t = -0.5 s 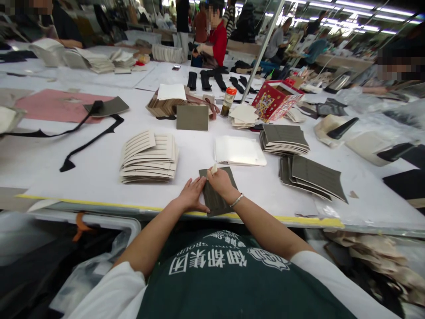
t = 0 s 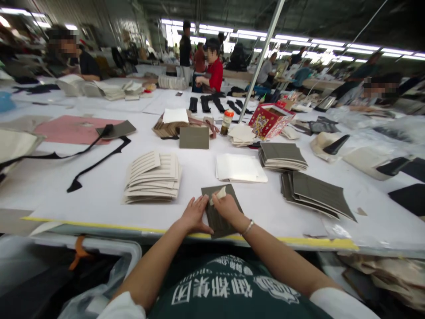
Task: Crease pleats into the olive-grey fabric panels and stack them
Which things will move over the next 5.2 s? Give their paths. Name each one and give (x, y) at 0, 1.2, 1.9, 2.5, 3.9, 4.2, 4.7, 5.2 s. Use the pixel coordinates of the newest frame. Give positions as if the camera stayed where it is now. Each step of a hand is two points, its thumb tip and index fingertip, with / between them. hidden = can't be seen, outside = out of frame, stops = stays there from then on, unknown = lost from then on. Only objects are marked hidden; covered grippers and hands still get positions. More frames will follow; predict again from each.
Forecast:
olive-grey pleated panel: (222, 211) (225, 210) (225, 209) (223, 208) (247, 214) (309, 180) (318, 190) (318, 190)
flat cream creasing tool: (218, 195) (266, 208) (257, 193) (251, 185) (291, 230) (372, 195) (296, 191) (267, 206)
left hand: (211, 235)/(208, 199) (212, 215)/(214, 203) (227, 231)/(228, 217) (225, 230)/(227, 216) (248, 195)/(241, 200) (282, 197)/(270, 188) (214, 219)/(211, 208) (215, 219)/(214, 211)
right hand: (214, 198)/(213, 202) (257, 208)/(252, 204) unknown

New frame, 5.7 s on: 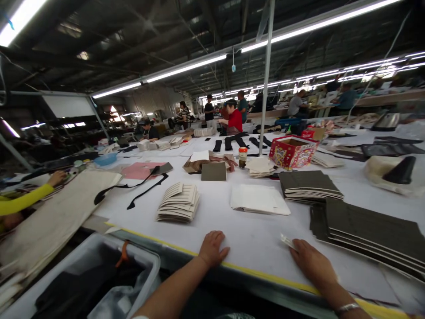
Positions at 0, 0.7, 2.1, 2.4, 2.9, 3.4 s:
flat cream creasing tool: (289, 242) (249, 213) (270, 223) (286, 221) (289, 225) (289, 225)
cream ribbed backing panel: (173, 192) (173, 192) (173, 190) (165, 181) (230, 237) (229, 225)
left hand: (227, 250)/(225, 237) (208, 236)/(215, 223) (177, 194)/(173, 188) (163, 180)/(163, 174) (241, 262)/(244, 246) (237, 241)/(240, 228)
right hand: (292, 248)/(293, 249) (247, 231)/(242, 226) (278, 239)/(282, 237) (295, 235)/(300, 238) (264, 218)/(263, 211) (242, 201)/(242, 197)

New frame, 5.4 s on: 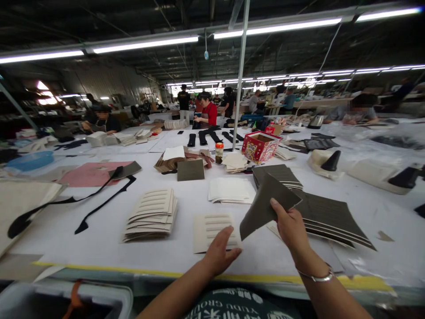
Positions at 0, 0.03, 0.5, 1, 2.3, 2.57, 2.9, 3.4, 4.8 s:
olive-grey sheet with white backing: (268, 204) (268, 204) (268, 205) (285, 203) (217, 211) (221, 218) (220, 219) (220, 221) (222, 223)
left hand: (237, 253)/(231, 230) (237, 254)/(232, 231) (229, 262)/(226, 240) (233, 266)/(231, 245) (207, 215)/(204, 213) (210, 222)/(206, 218) (212, 226)/(206, 218) (211, 229)/(206, 221) (210, 230)/(206, 222)
right hand: (272, 200)/(267, 199) (272, 201)/(267, 199) (271, 206)/(267, 202) (281, 209)/(277, 204) (238, 218)/(242, 224) (240, 227)/(246, 230) (243, 233)/(250, 238) (244, 236)/(247, 241) (244, 238)/(245, 241)

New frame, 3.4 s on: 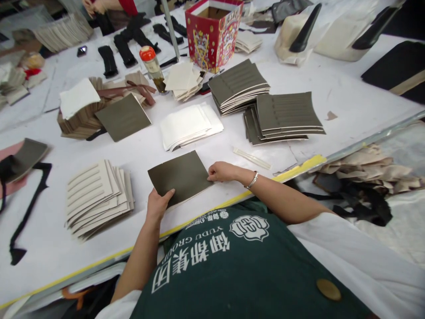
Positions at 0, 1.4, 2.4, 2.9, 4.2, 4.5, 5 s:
left hand: (174, 189)/(166, 183) (172, 192)/(166, 185) (170, 203)/(167, 194) (169, 204)/(166, 194) (211, 193)/(212, 187) (211, 184)/(209, 186) (208, 183)/(208, 183)
right hand: (209, 179)/(214, 181) (210, 180)/(212, 181) (209, 183)/(213, 185) (209, 183)/(213, 185) (204, 172)/(206, 173) (207, 171)/(206, 172) (200, 161)/(201, 163)

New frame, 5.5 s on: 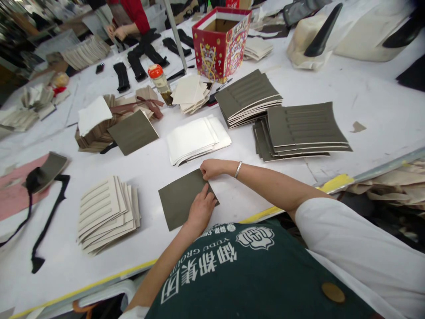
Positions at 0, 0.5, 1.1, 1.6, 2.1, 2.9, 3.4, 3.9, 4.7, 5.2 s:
left hand: (215, 201)/(213, 201) (214, 200)/(214, 200) (187, 228)/(193, 216) (180, 236)/(187, 224) (194, 217)/(194, 213) (194, 220)/(191, 212) (188, 209)/(185, 205) (183, 203)/(183, 199) (187, 195)/(187, 187) (179, 199)/(176, 190)
right hand: (207, 177)/(206, 178) (205, 170)/(205, 173) (212, 212)/(205, 211) (218, 218)/(208, 214) (199, 217)/(195, 215) (201, 219)/(199, 210) (199, 209)/(199, 201) (198, 200)/(198, 194) (190, 193)/(188, 187) (210, 187)/(202, 181)

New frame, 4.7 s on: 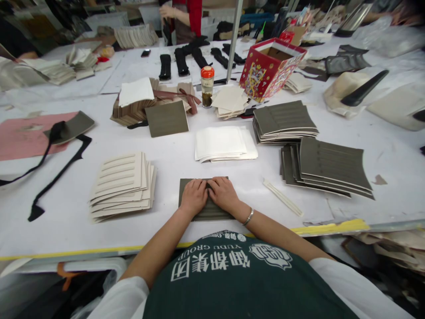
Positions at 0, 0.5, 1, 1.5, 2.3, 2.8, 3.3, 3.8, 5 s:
flat cream creasing tool: (283, 198) (283, 198) (270, 185) (263, 190) (252, 199) (206, 172) (222, 213) (279, 212) (235, 200)
olive-grey sheet with white backing: (206, 198) (206, 198) (207, 200) (214, 194) (213, 191) (211, 197) (212, 197) (208, 193) (196, 204)
left hand: (206, 189)/(207, 182) (197, 191)/(195, 182) (200, 200)/(194, 184) (212, 206)/(203, 185) (213, 202)/(203, 183) (196, 198)/(195, 185) (194, 198)/(195, 185) (241, 211)/(241, 196) (211, 222)/(210, 199)
right hand: (209, 189)/(207, 183) (230, 189)/(223, 181) (271, 198)/(265, 189) unknown

